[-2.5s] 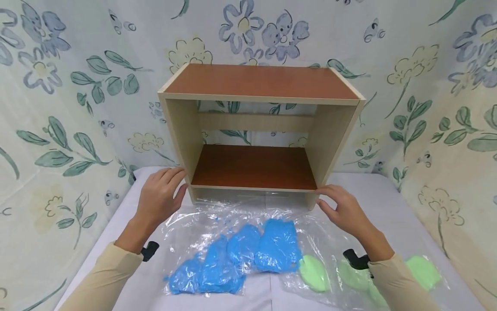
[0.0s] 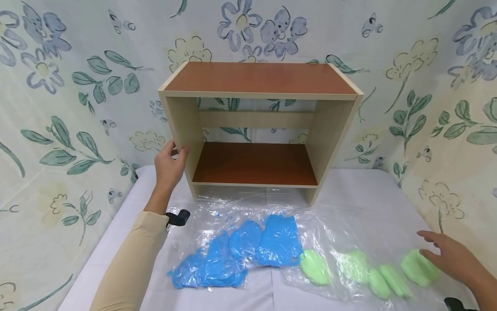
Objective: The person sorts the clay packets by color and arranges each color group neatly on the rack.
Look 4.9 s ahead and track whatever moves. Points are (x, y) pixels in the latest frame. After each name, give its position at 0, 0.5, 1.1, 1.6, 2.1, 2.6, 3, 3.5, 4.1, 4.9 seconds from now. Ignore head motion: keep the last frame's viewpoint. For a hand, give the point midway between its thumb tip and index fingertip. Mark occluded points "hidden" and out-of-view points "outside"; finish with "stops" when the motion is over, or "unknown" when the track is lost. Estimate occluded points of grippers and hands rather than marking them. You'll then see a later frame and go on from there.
green clay packet in clear bag: (419, 267) (411, 262) (403, 256) (400, 254) (403, 248) (399, 240) (396, 235) (368, 230) (317, 216) (272, 181)

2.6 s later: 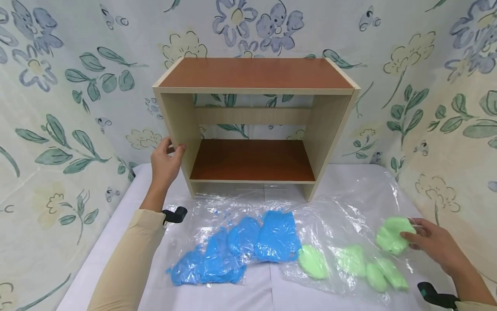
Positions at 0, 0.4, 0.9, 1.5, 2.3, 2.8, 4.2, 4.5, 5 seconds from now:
green clay packet in clear bag: (394, 236) (390, 229) (361, 221) (315, 205) (271, 178) (240, 148) (196, 78) (192, 77) (188, 74)
right hand: (410, 227) (403, 219) (370, 212) (322, 196) (279, 167) (252, 132) (212, 61) (206, 83) (198, 80)

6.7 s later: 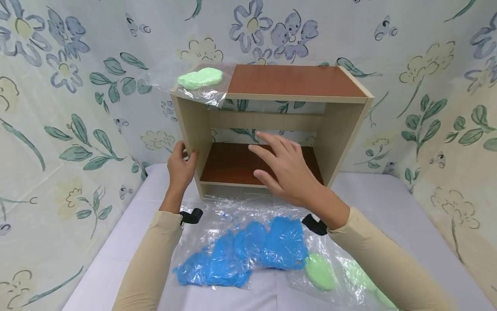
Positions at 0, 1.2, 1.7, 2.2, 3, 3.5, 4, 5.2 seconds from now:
green clay packet in clear bag: hidden (401, 287) (401, 287) (404, 290) (405, 273) (389, 245) (359, 225) (270, 191)
right hand: (256, 158) (366, 221) (390, 249) (410, 274) (398, 258) (381, 236) (349, 220) (275, 193)

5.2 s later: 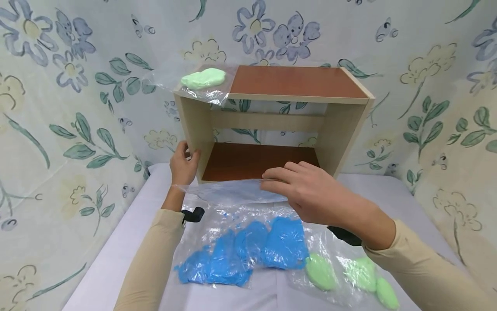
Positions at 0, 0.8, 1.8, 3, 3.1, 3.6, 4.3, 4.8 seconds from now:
green clay packet in clear bag: (272, 188) (263, 160) (278, 119) (254, 76) (255, 82) (250, 85) (240, 87) (240, 87)
right hand: (276, 191) (258, 161) (272, 110) (260, 76) (259, 78) (253, 86) (249, 88) (281, 113)

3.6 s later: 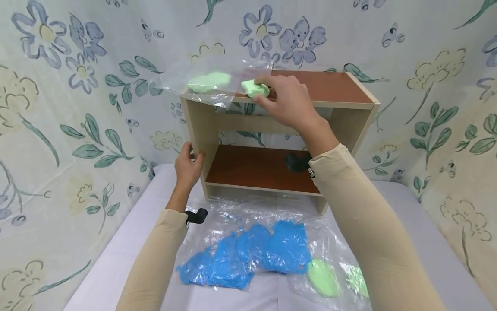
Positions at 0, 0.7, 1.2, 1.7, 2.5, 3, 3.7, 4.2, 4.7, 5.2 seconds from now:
green clay packet in clear bag: (389, 299) (389, 299) (389, 299) (389, 299) (389, 299) (390, 298) (389, 285) (397, 265) (399, 258) (394, 245)
right hand: (258, 89) (254, 92) (285, 117) (352, 212) (377, 272) (378, 273) (395, 285) (405, 270) (405, 255) (399, 243)

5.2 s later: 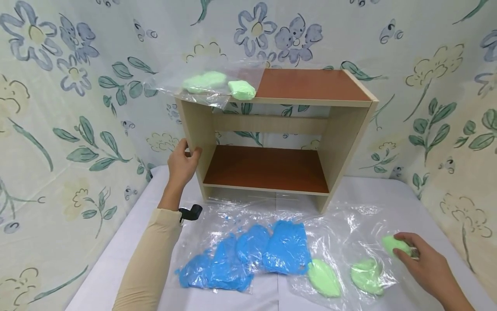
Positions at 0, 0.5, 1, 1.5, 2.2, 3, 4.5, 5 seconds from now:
green clay packet in clear bag: (395, 246) (376, 235) (339, 225) (302, 219) (296, 191) (268, 121) (276, 85) (271, 89)
right hand: (399, 242) (379, 238) (337, 230) (306, 226) (297, 193) (278, 115) (284, 86) (274, 86)

